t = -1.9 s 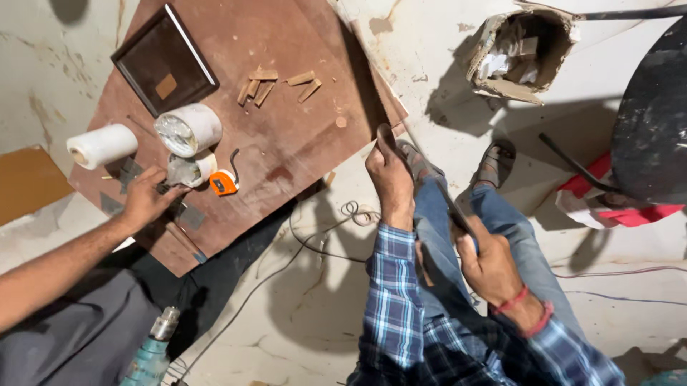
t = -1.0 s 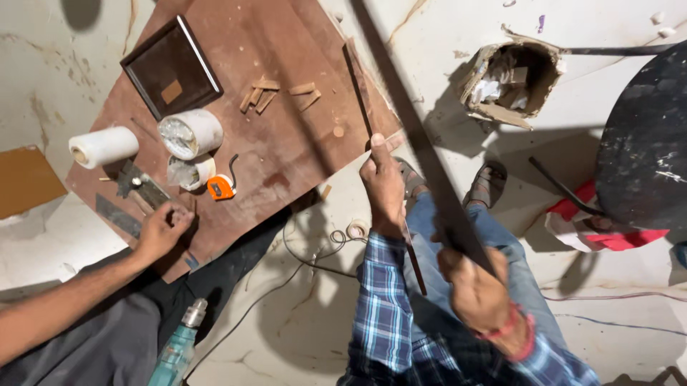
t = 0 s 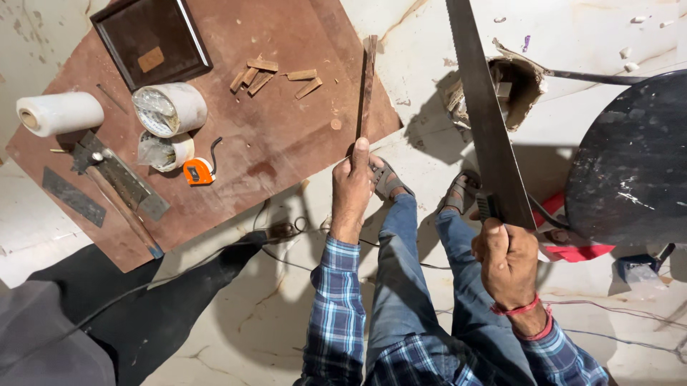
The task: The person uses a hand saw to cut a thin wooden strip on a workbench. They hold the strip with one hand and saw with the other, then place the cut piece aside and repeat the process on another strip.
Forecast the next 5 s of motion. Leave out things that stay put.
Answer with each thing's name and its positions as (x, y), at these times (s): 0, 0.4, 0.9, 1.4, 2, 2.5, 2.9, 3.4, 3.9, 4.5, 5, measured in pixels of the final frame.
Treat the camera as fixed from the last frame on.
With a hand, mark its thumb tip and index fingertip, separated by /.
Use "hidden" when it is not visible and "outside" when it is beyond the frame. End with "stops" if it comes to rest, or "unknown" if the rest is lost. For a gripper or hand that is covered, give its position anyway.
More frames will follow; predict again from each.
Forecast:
hand saw: (488, 123) (451, 131) (396, 137) (391, 129) (405, 169) (384, 140) (452, 114) (569, 179) (499, 152) (422, 143) (412, 127)
long thin wooden strip: (362, 155) (369, 163) (381, 169) (384, 170) (384, 161) (382, 167) (378, 165) (340, 134) (344, 133) (305, 148) (303, 151)
left hand: (358, 146)/(376, 172) (366, 144)/(384, 166) (374, 141)/(395, 165) (378, 145)/(399, 166) (374, 139)/(399, 162) (371, 136)/(385, 166) (366, 137)/(387, 162) (341, 144)/(336, 151) (354, 136)/(345, 123) (339, 145)/(334, 130) (365, 133)/(373, 124)
right hand: (495, 221)/(477, 234) (468, 231)/(457, 249) (420, 237)/(418, 231) (411, 220)/(410, 214) (427, 258)/(423, 249) (418, 232)/(420, 225) (453, 196)/(438, 211) (553, 232)/(531, 238) (491, 231)/(477, 246) (434, 221)/(432, 212) (429, 203)/(429, 191)

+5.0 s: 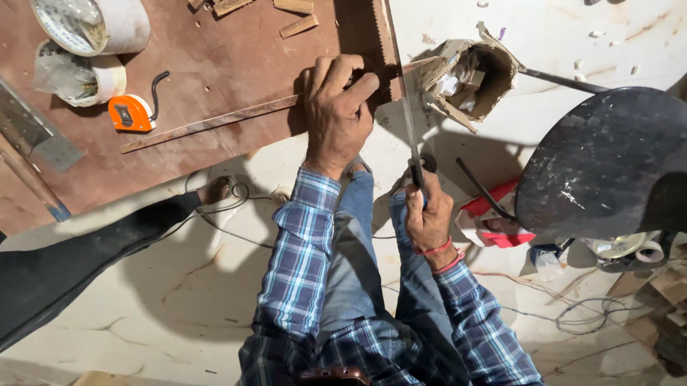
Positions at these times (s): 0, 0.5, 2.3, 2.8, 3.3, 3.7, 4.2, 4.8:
hand saw: (406, 96) (402, 77) hidden (420, 65) (411, 101) (410, 96) (412, 94) (414, 120)
right hand: (413, 184)/(413, 170) (417, 159)/(412, 151) unknown

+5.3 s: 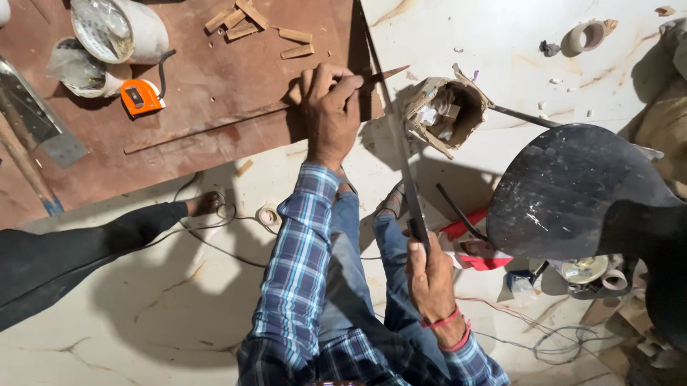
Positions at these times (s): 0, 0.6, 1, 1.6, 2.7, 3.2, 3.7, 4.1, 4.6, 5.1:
hand saw: (395, 129) (400, 113) (404, 141) (406, 151) (409, 160) (408, 177) (408, 174) (393, 128) (443, 156) (539, 180)
left hand: (359, 91)/(364, 83) (357, 86)/(363, 82) (359, 87)/(363, 82) (359, 87)/(364, 84) (357, 89)/(355, 81) (359, 94)/(358, 86) (359, 101)/(357, 87) (356, 97)/(355, 88) (368, 90)/(365, 77) (305, 110)/(302, 90)
right hand: (417, 243)/(411, 247) (421, 207)/(415, 208) (431, 249)/(423, 245) (429, 255)/(427, 239) (425, 247)/(421, 241) (423, 266)/(419, 256) (414, 248)/(411, 247) (396, 183)/(396, 178) (440, 232)/(436, 225) (491, 218)/(512, 223)

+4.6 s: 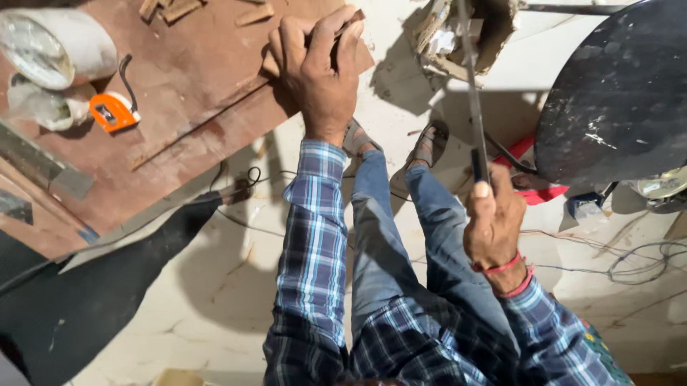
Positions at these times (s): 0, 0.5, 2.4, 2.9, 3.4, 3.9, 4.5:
hand saw: (472, 86) (609, 85) hidden hidden (575, 93) stops
long thin wooden strip: (249, 89) (248, 92) hidden (245, 92) (217, 102) (214, 104) (226, 103)
small cut wooden piece: hidden hidden (403, 125) (443, 83) outside outside outside
left hand: (358, 25)/(349, 8) (291, 72)/(280, 49) unknown
right hand: (482, 181)/(477, 173) (546, 146)/(576, 147) (398, 126)/(404, 125) (436, 63)/(442, 68) (237, 4)/outside (268, 23)/outside outside

